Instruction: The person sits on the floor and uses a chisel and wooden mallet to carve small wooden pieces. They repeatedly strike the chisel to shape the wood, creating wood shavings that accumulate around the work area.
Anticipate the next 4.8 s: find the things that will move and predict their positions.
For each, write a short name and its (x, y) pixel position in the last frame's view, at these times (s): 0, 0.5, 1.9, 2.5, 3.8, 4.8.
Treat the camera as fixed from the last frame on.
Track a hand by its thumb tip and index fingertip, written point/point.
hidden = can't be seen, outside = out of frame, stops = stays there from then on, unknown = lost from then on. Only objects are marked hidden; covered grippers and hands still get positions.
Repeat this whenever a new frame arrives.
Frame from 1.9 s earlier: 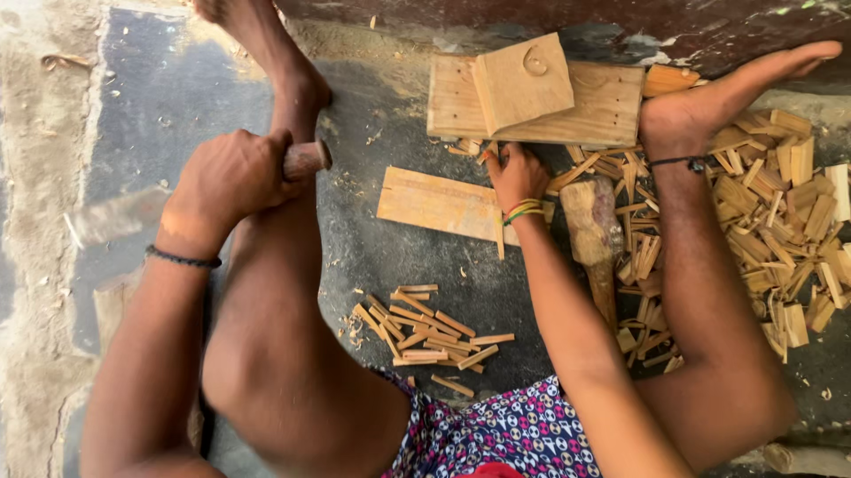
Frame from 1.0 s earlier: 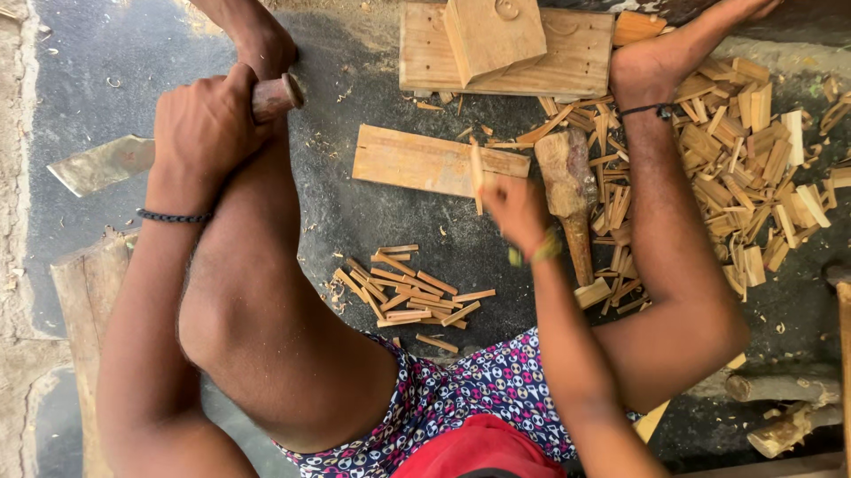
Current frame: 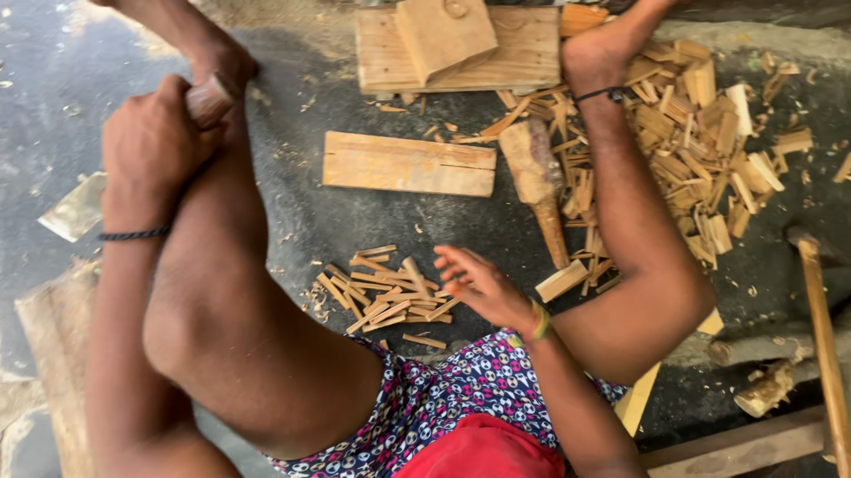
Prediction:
wide chisel with wooden handle: (144, 149) (152, 153) (178, 120) (177, 127) (271, 156) (361, 97)
small flat wood piece: hidden hidden hidden (749, 69) (535, 181) (490, 167)
left hand: (224, 122)/(181, 107) (214, 136)/(167, 118) (225, 125)/(184, 105) (241, 136)/(209, 109) (368, 156)/(341, 127) (420, 126)/(422, 94)
right hand: (441, 283)/(434, 248) (595, 31)/outside (640, 39)/(649, 23) (696, 82)/(710, 78) (506, 177)/(506, 164) (474, 164)/(468, 149)

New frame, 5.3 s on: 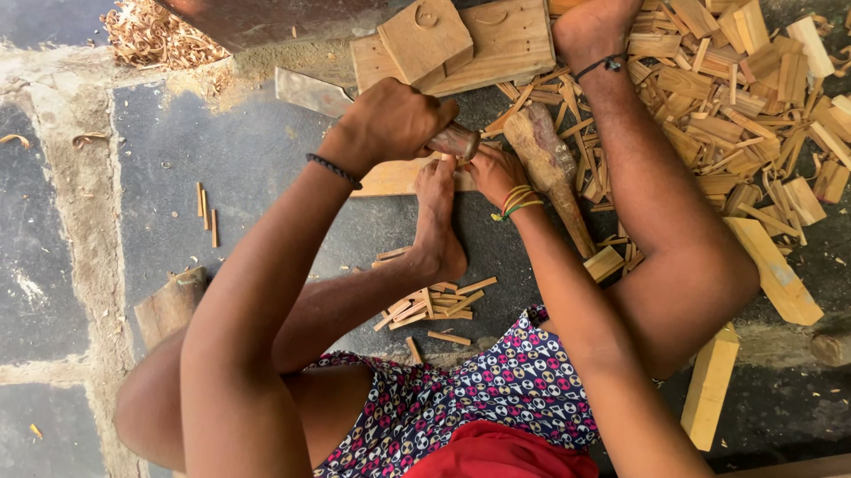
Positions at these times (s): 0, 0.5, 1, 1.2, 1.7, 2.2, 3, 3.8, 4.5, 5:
wide chisel with wooden handle: (386, 117) (470, 67) (461, 100) (470, 105) (523, 137) (486, 111) hidden (483, 115) (467, 90) (485, 103)
wooden mallet: (548, 163) (548, 163) (546, 158) (546, 159) (553, 177) (545, 153) (548, 141) (611, 126) (644, 96) (592, 106)
left hand: (443, 129)/(435, 112) (501, 75)/(484, 43) (491, 107)/(479, 97) (501, 112)/(483, 99) (537, 143)/(528, 108) (510, 131)/(499, 108) (518, 149)/(515, 114) (507, 136)/(506, 107) (497, 108)/(489, 85) (509, 129)/(501, 98)
right hand: (469, 165)/(466, 153) (547, 142)/(551, 141) (554, 169)/(576, 174) (555, 173)/(577, 175) (535, 196)/(576, 171) (541, 189)/(552, 185) (615, 188)/(639, 129) (612, 189)/(650, 161) (607, 179)/(660, 144) (589, 163)/(628, 124)

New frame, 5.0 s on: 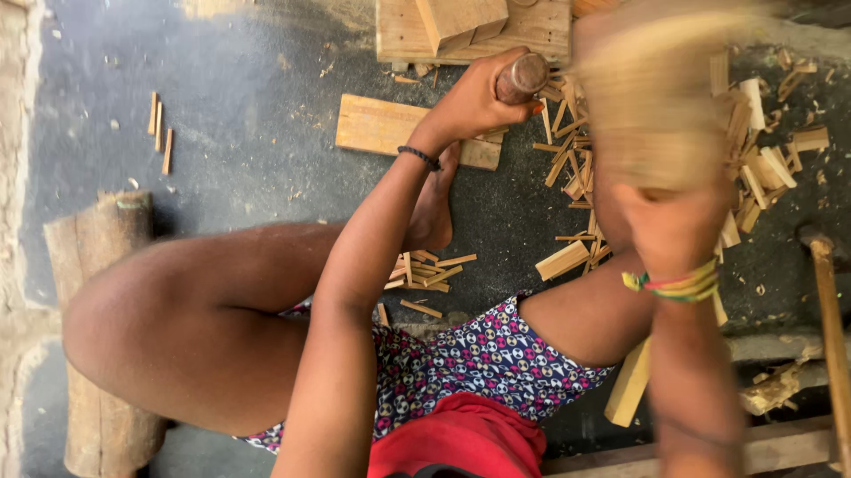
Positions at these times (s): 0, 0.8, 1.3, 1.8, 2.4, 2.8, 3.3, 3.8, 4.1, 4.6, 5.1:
wide chisel with wooden handle: (516, 84) (510, 98) (517, 100) (508, 101) (497, 103) (491, 104) (514, 85) (454, 78) (326, 82) (329, 67) (325, 72)
wooden mallet: (658, 113) (623, 120) (647, 111) (579, 108) (568, 130) (585, 129) (549, 157) (527, 161) stops
small flat wood piece: (474, 146) (474, 146) (474, 146) (474, 146) (474, 146) (474, 146) (474, 146) (474, 146) (474, 146) (467, 139) (421, 226)
left hand: (534, 116)/(532, 82) (529, 123)/(525, 94) (530, 126)/(530, 98) (513, 124)/(524, 82) (496, 144)/(501, 112) (515, 128)/(507, 95) (549, 109)/(535, 69) (498, 83)/(481, 78) (367, 75)/(355, 80) (364, 53)/(346, 52) (361, 55)/(341, 52)
right hand: (617, 166)/(667, 137) (605, 182)/(653, 151) (611, 181)/(663, 152) (608, 165)/(655, 120) (583, 179)/(628, 137) (554, 186)/(569, 174) (537, 185)/(564, 170) (572, 167)/(588, 158) (481, 170)/(497, 131) (468, 157)/(470, 135) (434, 242)/(433, 206)

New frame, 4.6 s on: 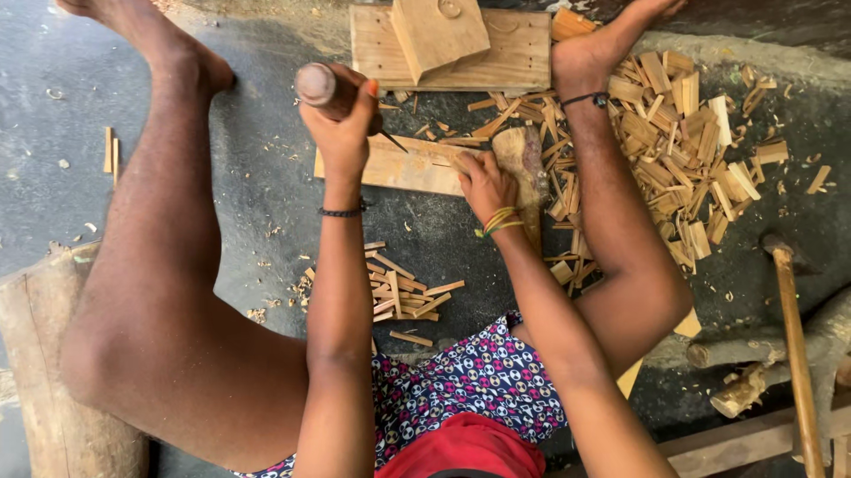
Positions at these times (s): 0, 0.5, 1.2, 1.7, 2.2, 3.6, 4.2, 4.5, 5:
wide chisel with wooden handle: (338, 100) (335, 105) (347, 108) (368, 109) (392, 124) (468, 196) (447, 325) (484, 301) (465, 231)
small flat wood piece: (465, 165) (427, 253) hidden hidden hidden hidden hidden hidden hidden
small flat wood piece: hidden hidden hidden hidden hidden (784, 230) (616, 247) (538, 189) (485, 182)
left hand: (373, 87)/(355, 85) (371, 89)/(352, 86) (382, 95)/(365, 95) (404, 104)/(385, 99) (425, 123)/(408, 113) (519, 188)/(502, 173) (530, 317)/(501, 295) (549, 301)/(523, 283) (527, 230)/(499, 214)
right hand: (460, 178)/(463, 157) (433, 264)/(431, 229) (486, 127)/(486, 115) (473, 234)/(478, 208) (651, 151)/(651, 146) (720, 211)/(771, 203) (591, 213)/(596, 204) (523, 170)/(524, 159) (477, 178)/(477, 164)

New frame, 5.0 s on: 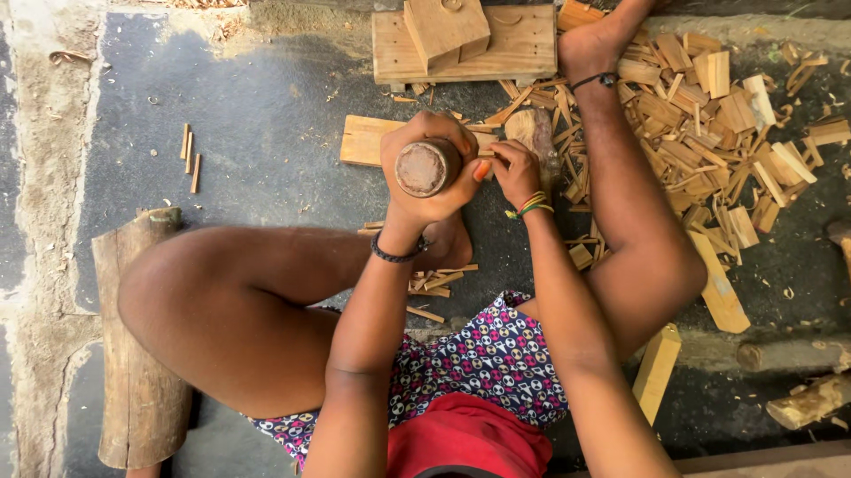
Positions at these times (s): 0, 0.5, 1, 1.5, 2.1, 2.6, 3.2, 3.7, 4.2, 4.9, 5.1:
wide chisel with wooden handle: (429, 165) (439, 165) (475, 126) (519, 117) (523, 115) (517, 119) (494, 67) (507, 94) (521, 92) (527, 131) (528, 141)
wooden mallet: (537, 149) (537, 149) (537, 149) (535, 170) (538, 169) (536, 170) (539, 159) (659, 126) (737, 136) (576, 133) (667, 98)
left hand: (487, 161)/(459, 147) (488, 162)/(465, 147) (513, 129)/(499, 111) (540, 129)/(529, 106) (541, 127)/(532, 105) (542, 128)/(529, 111) (531, 66)/(515, 50) (536, 114)/(530, 91) (550, 111)/(548, 80) (541, 152)/(546, 110) (537, 164)/(538, 126)
right hand: (492, 158)/(492, 145) (479, 159)/(476, 150) (525, 157)/(539, 143) (516, 198)/(557, 175) (524, 193)/(561, 172) (522, 201)/(566, 161) (527, 194)/(568, 164) (581, 173)/(621, 148) (641, 184)/(715, 159) (594, 172)/(641, 91) (640, 165)/(730, 97)

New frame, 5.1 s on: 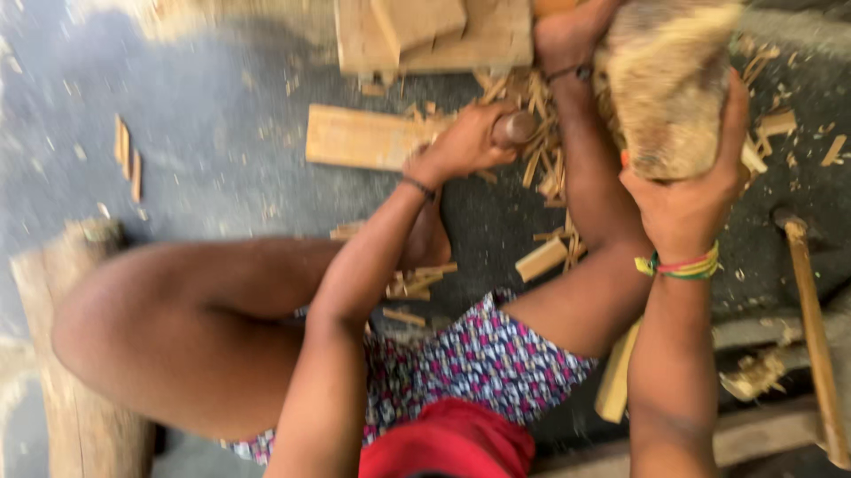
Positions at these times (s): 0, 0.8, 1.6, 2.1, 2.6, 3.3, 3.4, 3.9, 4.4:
wide chisel with wooden handle: (508, 130) (501, 120) (492, 95) (496, 119) (487, 113) (482, 109) (483, 110) (488, 104) hidden
wooden mallet: (670, 100) (690, 123) (786, 137) (665, 84) (650, 108) (666, 111) (670, 111) (776, 145) (546, 117)
left hand: (516, 154)/(518, 114) (518, 139)/(517, 108) (516, 118)/(502, 92) (509, 143)/(509, 115) (510, 132)/(500, 110) (508, 130)/(496, 110) (510, 132)/(495, 111) (510, 124)/(502, 97) (493, 135)/(488, 87)
right hand: (625, 161)/(720, 97) (610, 174)/(708, 133) (691, 151)/(820, 113) (629, 146)/(720, 84) (611, 167)/(691, 112) (614, 172)/(694, 120) (613, 173)/(693, 120) (705, 143)/(796, 117) (573, 150)/(626, 77)

